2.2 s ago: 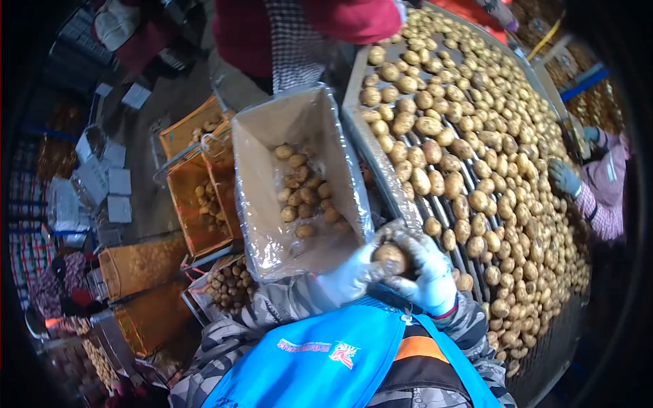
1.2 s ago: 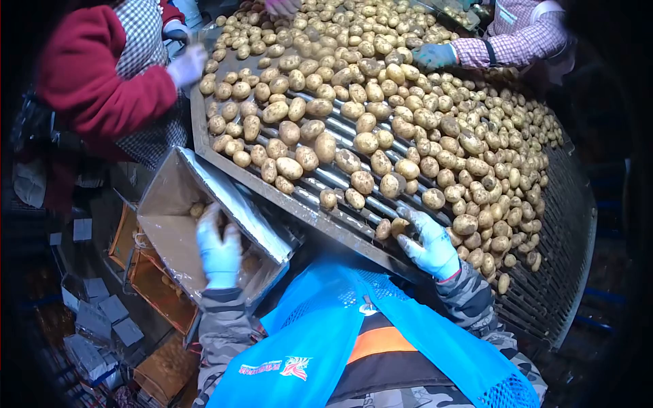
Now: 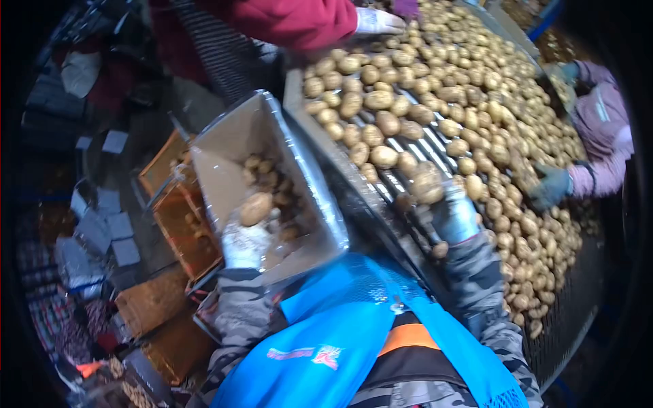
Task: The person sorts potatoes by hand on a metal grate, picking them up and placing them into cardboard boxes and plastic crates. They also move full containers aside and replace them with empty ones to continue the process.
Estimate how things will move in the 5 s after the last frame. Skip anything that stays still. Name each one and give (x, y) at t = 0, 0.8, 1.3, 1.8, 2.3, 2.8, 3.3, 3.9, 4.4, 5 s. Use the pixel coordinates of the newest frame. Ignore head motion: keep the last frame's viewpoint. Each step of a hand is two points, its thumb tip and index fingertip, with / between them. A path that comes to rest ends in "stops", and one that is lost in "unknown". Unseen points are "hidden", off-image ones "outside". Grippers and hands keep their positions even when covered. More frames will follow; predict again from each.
round muddy potato: (426, 184) (460, 252) hidden hidden hidden hidden hidden hidden hidden hidden
pale oval potato: hidden (411, 163) (399, 172) (352, 198) (398, 186) (417, 176) hidden hidden hidden hidden
large pinkish potato: hidden (386, 122) (386, 122) (386, 122) (413, 110) (454, 169) (444, 212) hidden hidden hidden
left hand: (246, 209)/(262, 197) (394, 175)/(405, 148) (398, 162)/(402, 155) (347, 181)/(361, 184) (408, 192)/(396, 166) (406, 164)/(411, 156) (439, 210)/(450, 192) (417, 201)/(434, 170) (485, 155)/(501, 148) (428, 122)/(442, 104)
right hand: (444, 170)/(422, 174) (498, 235)/(511, 214) (442, 202)/(453, 168) (404, 167)/(415, 133) (420, 114)/(413, 105) (464, 179)/(450, 158) (453, 250)/(476, 218) (457, 233)/(478, 203) (513, 203)/(526, 184) (450, 173)/(447, 170)

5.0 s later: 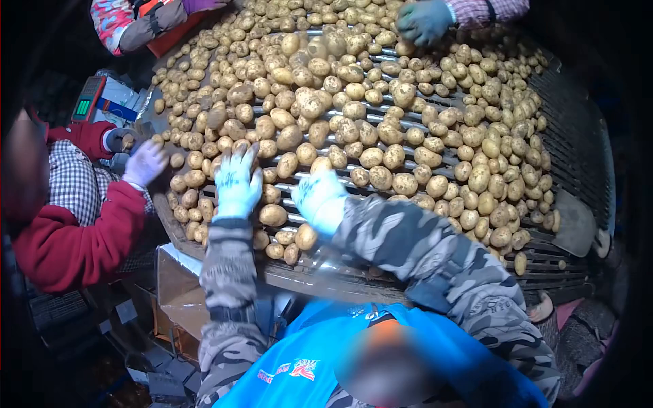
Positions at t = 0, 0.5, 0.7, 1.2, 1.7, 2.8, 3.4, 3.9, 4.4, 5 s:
small tan potato: (321, 166) (387, 275) (444, 292) (410, 303) (378, 311) (247, 387) hidden hidden hidden hidden
left hand: (259, 172)/(255, 146) (346, 168)/(348, 136) (407, 199)/(417, 164) (375, 278)/(381, 249) (391, 287)/(396, 256) (231, 384)/(228, 376) (222, 366)/(205, 354) (407, 273)/(423, 246) (279, 215)/(279, 185) (293, 279)/(283, 254)
right hand: (306, 203)/(305, 199) (413, 257)/(370, 254) (461, 282)/(429, 281) (443, 269)/(434, 253) (471, 196)/(469, 181) (283, 358)/(274, 335) (314, 348)/(299, 323) (471, 273)/(489, 244) (337, 279)/(320, 249) (433, 229)/(433, 201)

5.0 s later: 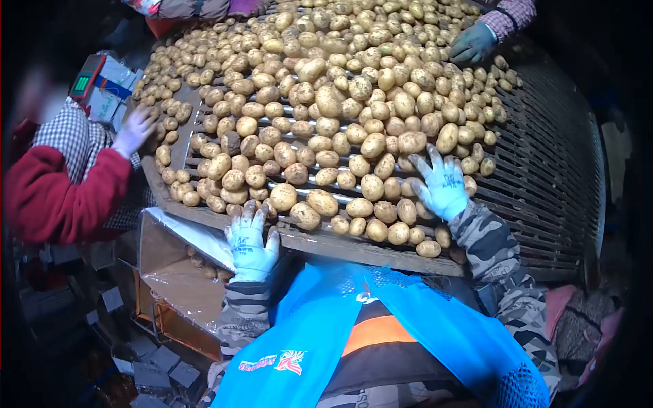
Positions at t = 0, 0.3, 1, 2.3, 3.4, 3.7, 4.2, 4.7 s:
large pale potato: hidden hidden hidden hidden (380, 205) (334, 214) (192, 300) hidden
large mud-patched potato: hidden hidden hidden (425, 186) (434, 200) (392, 197) (306, 240) (220, 311)
long muddy potato: hidden hidden hidden (434, 221) (443, 235) (418, 230) (337, 266) (275, 310)
left hand: (272, 233)/(263, 205) (284, 229)/(278, 201) (324, 119)/(340, 98) (421, 147)/(430, 119) (368, 174)/(393, 179) (304, 215)/(337, 179) (200, 298)/(180, 292) (232, 317)/(205, 293)
right hand: (415, 184)/(414, 156) (390, 217)/(385, 181) (444, 246)/(433, 215) (429, 202)/(420, 175) (452, 188)/(427, 183) (414, 187)/(382, 188) (312, 224)/(290, 246) (245, 278)/(242, 305)

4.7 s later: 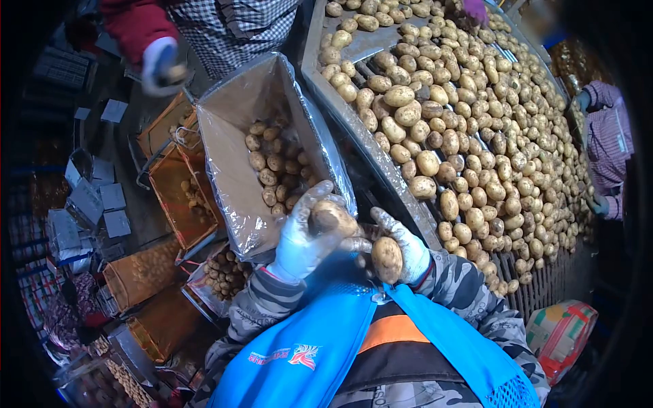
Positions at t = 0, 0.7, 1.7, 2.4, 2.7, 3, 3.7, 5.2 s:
large mud-patched potato: (333, 218) (352, 222) hidden hidden hidden hidden hidden hidden
long muddy potato: (387, 259) hidden (456, 237) (274, 195) hidden hidden hidden hidden
left hand: (345, 234)/(329, 186) (363, 234)/(343, 201) (458, 227)/(455, 215) (269, 192)/(266, 177) (307, 172)/(304, 142) (413, 161)/(433, 144) (388, 69)/(385, 48) (444, 151)/(439, 143)
right hand: (383, 208)/(349, 229) (383, 224)/(349, 202) (477, 239)/(445, 227) (374, 228)/(347, 224) (409, 230)/(382, 213) (473, 256)/(458, 236) (475, 226)/(482, 197) (470, 155)/(445, 151)

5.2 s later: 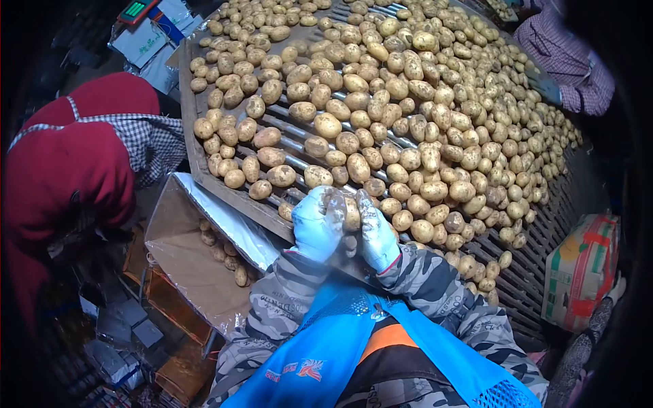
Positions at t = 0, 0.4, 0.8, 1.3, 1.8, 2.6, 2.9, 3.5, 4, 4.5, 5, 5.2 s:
round yellow potato: (348, 214) (344, 210) (334, 230) (198, 266) hidden hidden hidden hidden hidden hidden hidden hidden
left hand: (341, 199)/(335, 190) (350, 213)/(342, 180) (310, 204)/(305, 177) (183, 257)/(191, 248) (268, 135)/(263, 97) (302, 170)/(311, 131) (405, 153)/(419, 126) (314, 132)/(322, 109) (379, 220)/(393, 186) (417, 184)/(419, 179) (380, 136)/(386, 121) (355, 102)/(357, 89)
right hand: (364, 196)/(337, 204) (359, 187)/(328, 201) (356, 203)/(321, 221) (314, 274)/(297, 274) (443, 240)/(424, 226) (423, 237)/(429, 201) (427, 219)/(430, 174) (448, 124)/(444, 95) (375, 248)/(381, 216) (446, 259)/(451, 234) (465, 243)/(452, 228) (467, 240)/(456, 220)

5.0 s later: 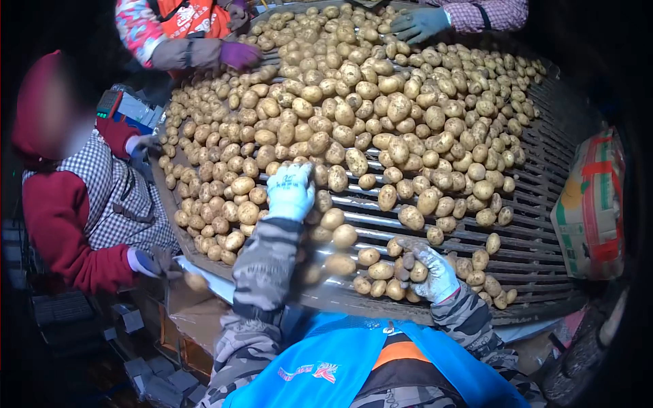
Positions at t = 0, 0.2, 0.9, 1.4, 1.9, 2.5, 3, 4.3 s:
small speckled potato: (418, 271) (414, 268) (442, 265) (428, 268) (420, 267) (424, 264) (452, 275) (444, 276)
small muddy potato: hidden hidden hidden hidden (413, 248) (436, 247) (466, 261) (457, 262)
small oval potato: hidden hidden hidden hidden hidden (412, 248) (442, 263) (437, 257)
small yellow potato: hidden hidden hidden hidden hidden hidden (374, 158) (440, 238)
left hand: (309, 181)/(309, 165) (285, 156)/(284, 142) (319, 115)/(314, 91) (396, 218)/(403, 197) (326, 158)/(313, 154) (338, 135)/(324, 125) (379, 162)/(369, 150) (351, 110)/(352, 103)
right hand: (418, 253)/(403, 241) (412, 252)/(398, 234) (447, 238)/(427, 228) (433, 236)/(415, 228) (423, 237)/(402, 236) (444, 232)/(423, 237) (475, 239)/(435, 221) (464, 238)/(439, 230)

